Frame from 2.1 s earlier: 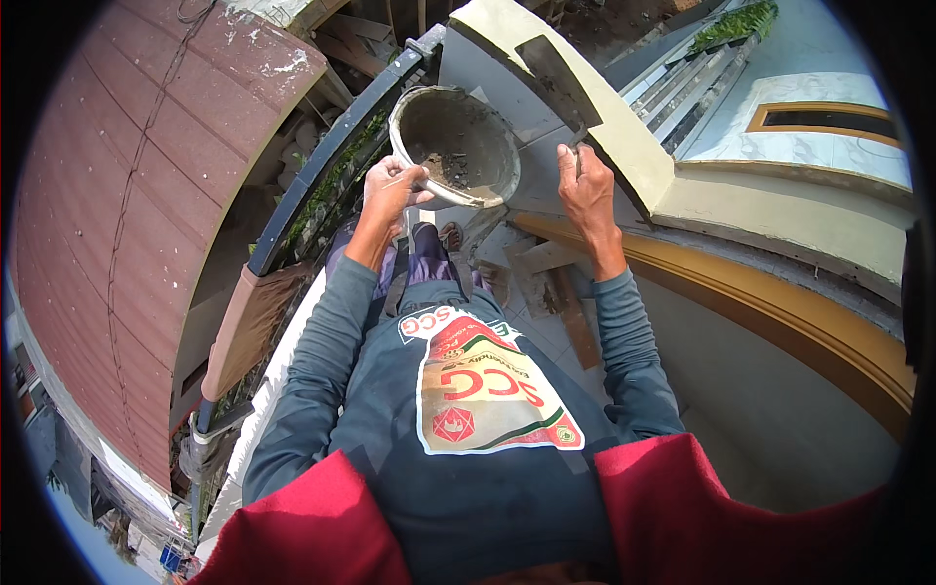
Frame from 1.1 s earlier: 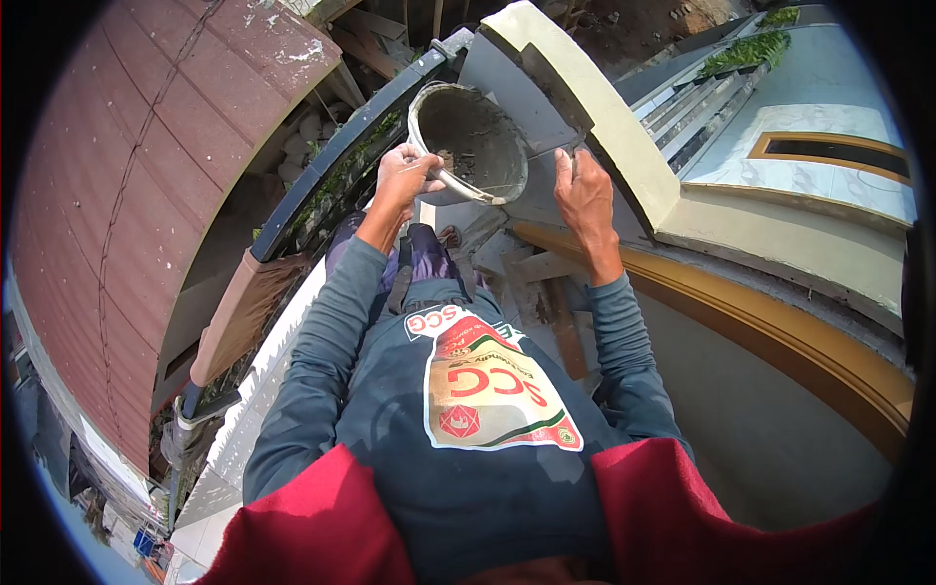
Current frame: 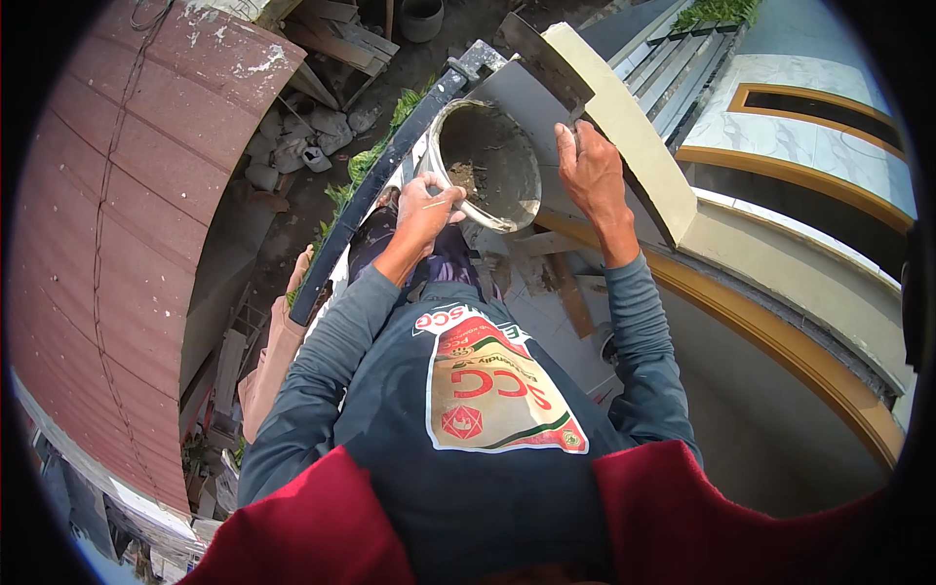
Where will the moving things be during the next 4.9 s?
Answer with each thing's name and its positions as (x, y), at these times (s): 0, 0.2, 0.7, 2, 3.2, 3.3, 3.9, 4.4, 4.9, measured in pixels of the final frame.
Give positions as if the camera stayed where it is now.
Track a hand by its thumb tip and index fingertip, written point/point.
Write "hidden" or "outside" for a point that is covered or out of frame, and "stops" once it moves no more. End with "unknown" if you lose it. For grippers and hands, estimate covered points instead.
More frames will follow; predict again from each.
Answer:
mortar-stained bucket: (484, 164) (484, 164) (488, 162) (486, 160) (485, 160) (483, 161) (489, 163) (489, 168) (502, 181)
trowel with wooden handle: (554, 73) (554, 76) (559, 129) (559, 93) (563, 77) (560, 83) (578, 107) (583, 152) (606, 146)
right hand: (561, 131)/(577, 145) (562, 131)/(578, 146) (570, 175)/(583, 186) (571, 151)/(587, 164) (570, 138)/(585, 151) (569, 144)/(584, 156) (588, 165)/(601, 174) (596, 200)/(606, 207) (611, 203)/(620, 209)

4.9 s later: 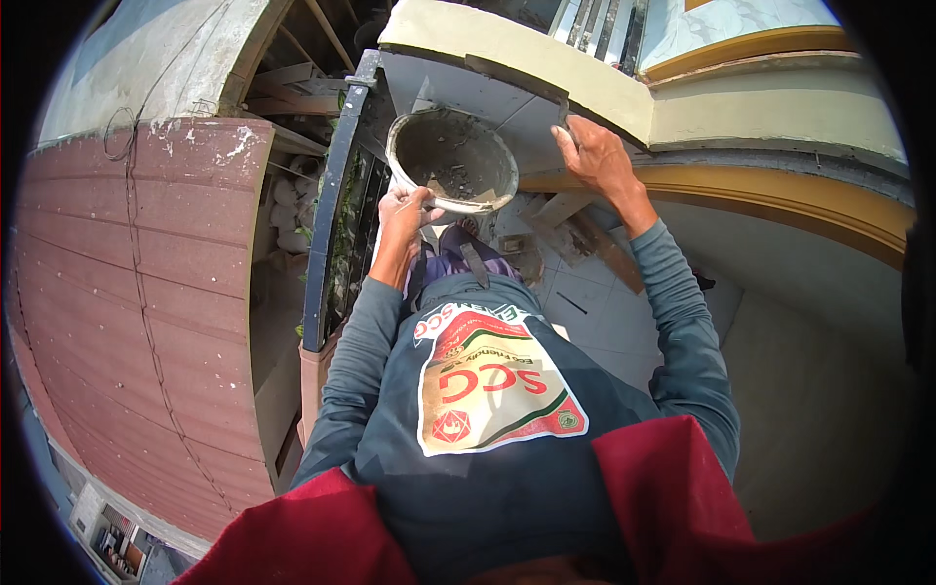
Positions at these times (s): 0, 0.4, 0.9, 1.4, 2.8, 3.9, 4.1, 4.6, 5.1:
mortar-stained bucket: (452, 161) (462, 163) (467, 166) (475, 167) (497, 179) (556, 199) stops
trowel with wooden handle: (525, 82) (532, 80) (528, 84) (541, 88) (549, 147) (612, 109) (624, 126) stops
left hand: (426, 189)/(423, 190) (437, 191)/(433, 191) (443, 194)/(439, 193) (449, 193)/(445, 194) (466, 201)/(464, 201) (537, 213)/(530, 214) stops
right hand: (558, 133)/(574, 137) (565, 136)/(580, 139) (561, 138)/(578, 143) (572, 143)/(587, 148) (578, 191)/(590, 194) (654, 147)/(672, 151) (663, 163)/(681, 167) (658, 160)/(677, 163) (660, 158)/(677, 159)

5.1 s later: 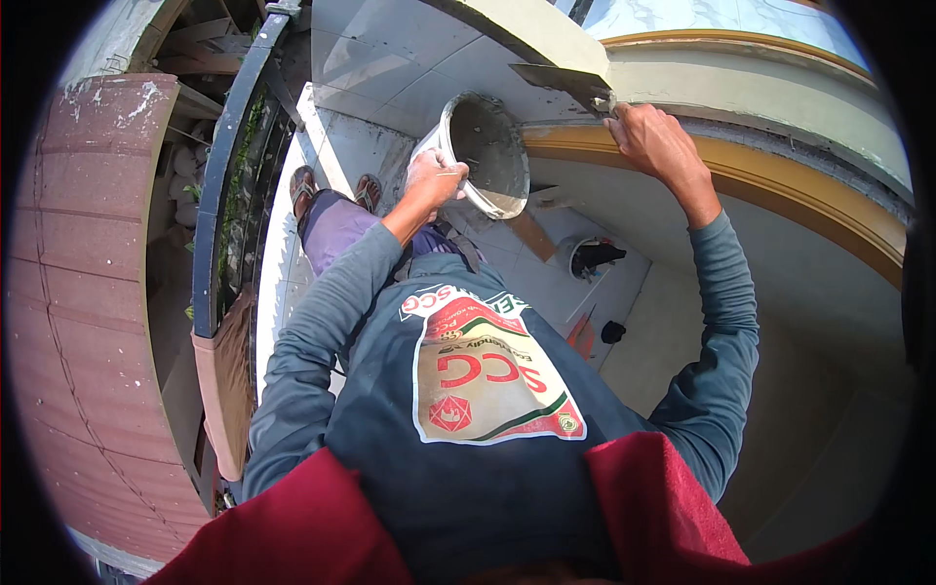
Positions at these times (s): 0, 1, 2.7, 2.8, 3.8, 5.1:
mortar-stained bucket: (484, 155) (430, 133) (425, 157) (426, 157) (441, 163) (427, 163)
trowel with wooden handle: (570, 83) (514, 129) (531, 82) (532, 81) (522, 94) (520, 91)
left hand: (464, 170)/(450, 172) (407, 158)/(398, 154) (379, 139)/(377, 129) (380, 139)/(378, 130) (401, 128)/(401, 126) (374, 137)/(378, 131)
right hand: (613, 119)/(629, 123) (511, 185)/(488, 189) (492, 95)/(469, 82) (492, 95)/(469, 82) (489, 111)/(465, 104) (487, 107)/(462, 99)

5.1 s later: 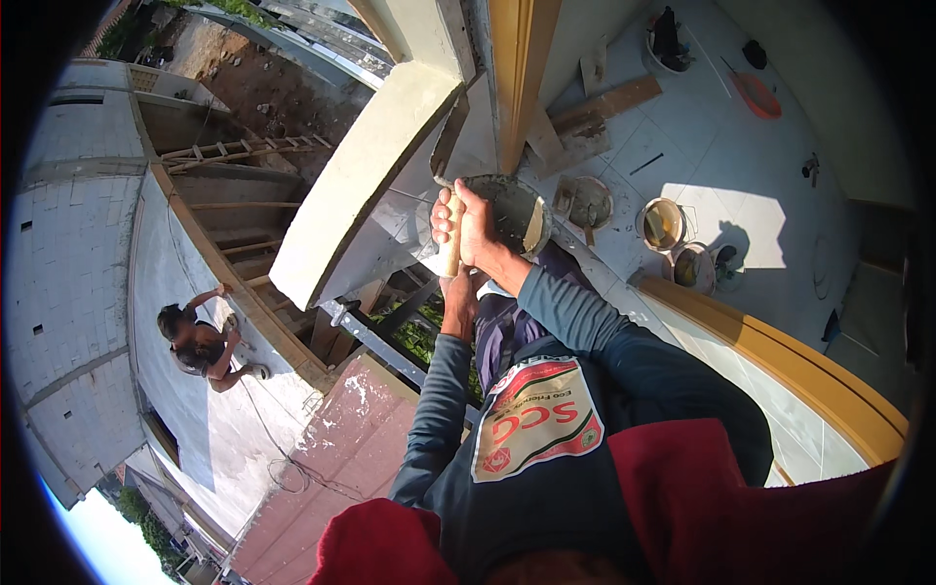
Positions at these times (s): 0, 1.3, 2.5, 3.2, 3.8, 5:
mortar-stained bucket: (509, 216) (479, 219) (482, 227) (473, 240) (467, 242) (456, 239)
trowel with wooden handle: (448, 142) (467, 126) (510, 184) (471, 126) (464, 135) (456, 143)
left hand: (469, 257)/(465, 249) (480, 246)/(476, 245) (475, 262)/(472, 263) (468, 274)/(466, 274) stops
right hand: (460, 177)/(448, 198) (476, 149)/(469, 166) (533, 216)/(532, 241) (480, 153)/(476, 172) (476, 164)/(473, 184) (468, 173)/(464, 192)

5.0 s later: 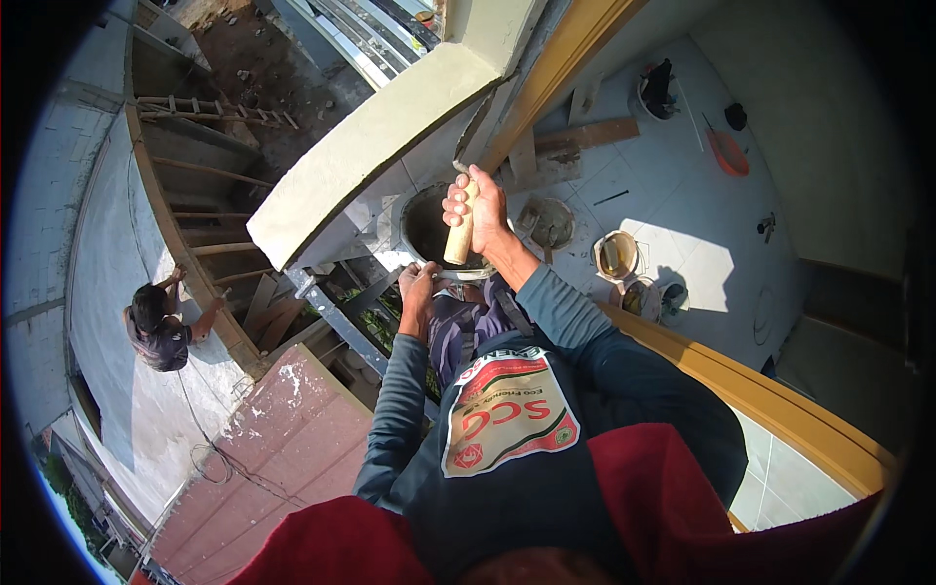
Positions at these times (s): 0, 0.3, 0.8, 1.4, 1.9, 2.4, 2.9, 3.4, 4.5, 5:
mortar-stained bucket: (433, 231) (434, 233) (441, 238) (446, 235) (432, 239) (432, 237) (436, 241) (445, 237) (436, 248) (428, 264)
trowel with wooden handle: (469, 133) (466, 131) (478, 116) (482, 129) (465, 131) (465, 129) (471, 121) (482, 125) (474, 125) (361, 208)
left hand: (435, 263)/(432, 263) (435, 264)/(433, 265) (434, 267)/(431, 266) (433, 269)/(430, 270) (429, 272)/(426, 274) (430, 270)/(428, 270) (430, 270)/(427, 272) (430, 269)/(429, 269) (427, 285)/(427, 287) (428, 298)/(429, 301)
right hand: (473, 164)/(465, 182) (468, 165)/(460, 183) (479, 146)/(470, 162) (485, 165)/(479, 184) (471, 168)/(462, 188) (470, 165)/(461, 185) (475, 157)/(466, 175) (486, 159)/(481, 177) (524, 143)/(526, 128) (417, 213)/(419, 197)

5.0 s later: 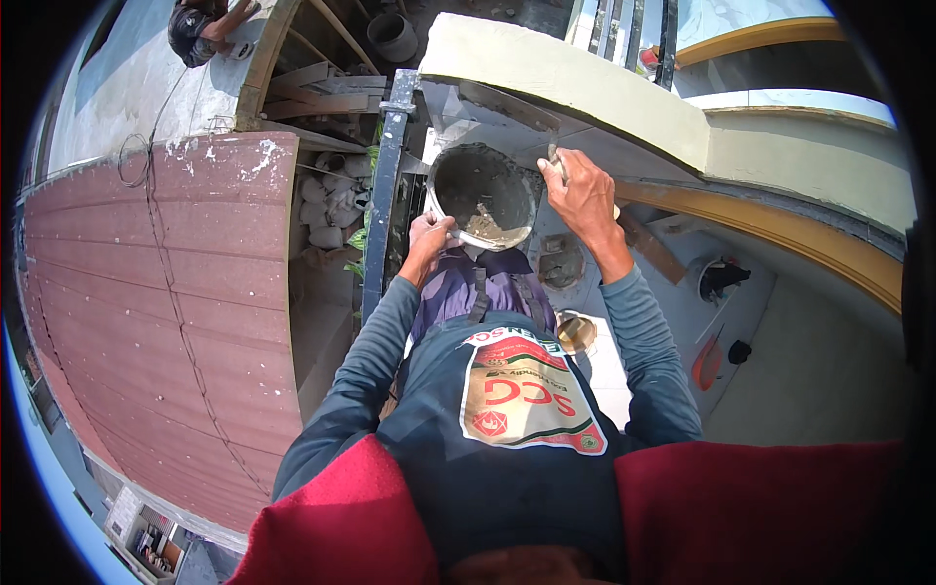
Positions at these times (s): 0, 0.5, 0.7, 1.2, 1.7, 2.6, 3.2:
mortar-stained bucket: (481, 196) (479, 199) (481, 203) (467, 185) (480, 198) (514, 222) (525, 235)
trowel with wooden handle: (516, 111) (551, 136) (575, 151) (563, 152) (531, 174) (546, 224) (522, 237)
left hand: (451, 217)/(449, 220) (455, 223)/(454, 225) (458, 226)/(460, 230) (449, 215)/(455, 221) (448, 225)/(447, 227) (476, 252)/(467, 245) (484, 251)/(479, 240)
right hand: (547, 165)/(560, 157) (577, 188)/(587, 179) (591, 201)/(598, 194) (588, 201)/(593, 188) (551, 224)/(557, 210) (571, 263)/(574, 248) (534, 270)/(541, 270)

